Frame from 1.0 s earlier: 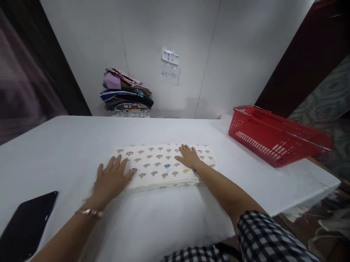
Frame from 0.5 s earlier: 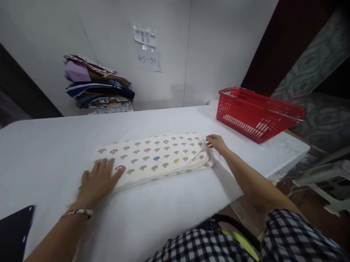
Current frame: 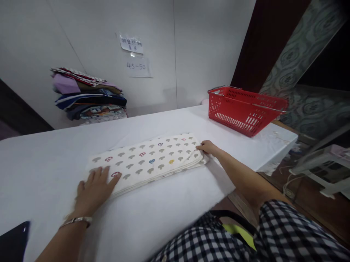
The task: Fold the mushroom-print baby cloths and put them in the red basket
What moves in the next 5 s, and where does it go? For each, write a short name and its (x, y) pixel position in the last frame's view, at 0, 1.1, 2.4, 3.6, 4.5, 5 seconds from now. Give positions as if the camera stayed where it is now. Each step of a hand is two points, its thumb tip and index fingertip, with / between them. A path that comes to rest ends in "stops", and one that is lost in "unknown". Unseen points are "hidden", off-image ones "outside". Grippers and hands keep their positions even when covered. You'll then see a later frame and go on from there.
left hand: (117, 174)/(108, 168) (118, 175)/(109, 167) (131, 194)/(132, 181) (118, 187)/(108, 179) (118, 157)/(112, 153) (123, 155)/(116, 150)
right hand: (196, 147)/(200, 148) (208, 156)/(206, 152) (177, 174)/(170, 167) (162, 179)/(159, 167) (176, 142)/(178, 136) (180, 141)/(182, 136)

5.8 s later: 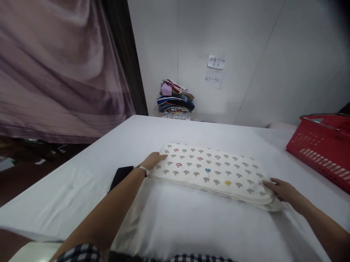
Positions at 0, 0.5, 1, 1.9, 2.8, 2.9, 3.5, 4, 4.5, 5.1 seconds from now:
white mushroom-print baby cloth: (210, 170) (213, 170) (222, 174) (220, 183) (220, 180) (222, 179) (221, 176) (223, 175) (218, 172) (218, 172)
left hand: (167, 156)/(162, 158) (169, 160)/(166, 159) (176, 172)/(172, 173) (168, 191)/(166, 186) (169, 191)/(165, 181) (168, 191)/(165, 180) (167, 190)/(164, 180) (165, 186)/(164, 180) (189, 169)/(187, 158) (190, 168)/(188, 158)
right hand: (262, 180)/(270, 180) (271, 175)/(276, 167) (271, 178)/(275, 170) (170, 193)/(169, 191) (180, 176)/(175, 171) (179, 171)/(179, 160) (168, 165)/(172, 154) (179, 163)/(181, 152) (212, 160)/(214, 153) (255, 175)/(259, 168)

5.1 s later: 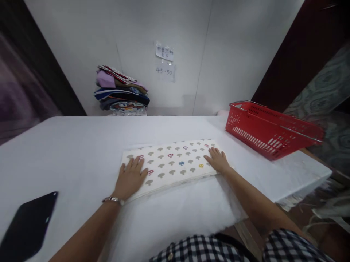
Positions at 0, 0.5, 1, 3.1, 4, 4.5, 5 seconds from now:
left hand: (146, 170)/(143, 159) (144, 170)/(144, 160) (149, 154)/(142, 148) (119, 176)/(117, 180) (143, 196)/(143, 189) (147, 196)/(150, 190) (148, 199)/(150, 191)
right hand: (206, 157)/(209, 150) (213, 159)/(212, 154) (192, 146)/(194, 140) (219, 154)/(219, 151) (187, 185)/(183, 179) (185, 189)/(180, 181) (186, 185)/(180, 181)

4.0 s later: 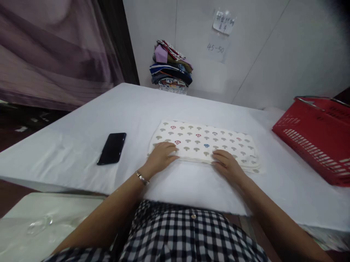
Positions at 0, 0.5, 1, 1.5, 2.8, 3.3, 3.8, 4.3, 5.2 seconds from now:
left hand: (178, 156)/(178, 151) (180, 157)/(182, 154) (181, 160)/(182, 155) (180, 156)/(180, 155) (180, 149)/(176, 154) (180, 154)/(178, 156) (177, 159)/(179, 156) (168, 155)/(170, 148) (184, 132)/(178, 124)
right hand: (215, 163)/(211, 156) (211, 165)/(209, 157) (213, 162)/(209, 158) (213, 163)/(208, 159) (209, 161)/(207, 158) (213, 163)/(207, 157) (217, 164)/(209, 159) (226, 161)/(222, 151) (216, 134)/(218, 129)

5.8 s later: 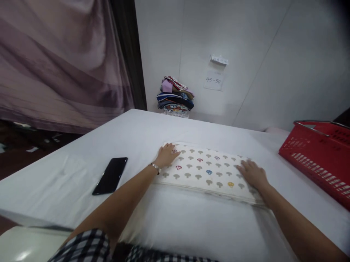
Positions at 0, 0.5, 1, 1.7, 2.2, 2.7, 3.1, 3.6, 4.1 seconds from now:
white mushroom-print baby cloth: (207, 171) (207, 172) (206, 174) (174, 166) (167, 167) (172, 164) (175, 166) (176, 165) (177, 164)
left hand: (178, 153)/(175, 147) (164, 159)/(159, 161) (162, 162)/(160, 164) (159, 161)/(156, 164) (155, 155)/(162, 161) (156, 157)/(158, 155) (154, 168)/(159, 156) (153, 169)/(159, 156) (155, 166)/(158, 153)
right hand: (239, 168)/(238, 163) (260, 176)/(267, 175) unknown

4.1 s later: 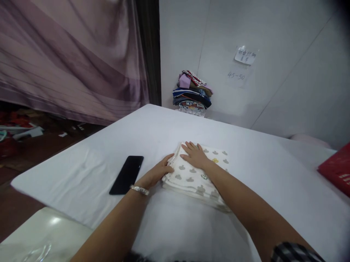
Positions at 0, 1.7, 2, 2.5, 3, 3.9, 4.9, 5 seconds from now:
white mushroom-print baby cloth: (199, 173) (209, 175) (212, 178) (210, 182) (208, 179) (239, 193) (244, 188) (243, 189)
left hand: (173, 171)/(175, 155) (179, 176)/(182, 161) (185, 180)/(186, 166) (185, 172)/(184, 177) (186, 177)/(185, 177) (230, 204)/(223, 207) (211, 170)/(213, 171) (212, 171)/(212, 172)
right hand: (181, 155)/(182, 145) (234, 175)/(232, 164) (237, 177)/(238, 168) (186, 204)/(186, 175) (199, 198)/(197, 177) (251, 171)/(249, 163) (226, 191)/(225, 183) (228, 191)/(225, 184)

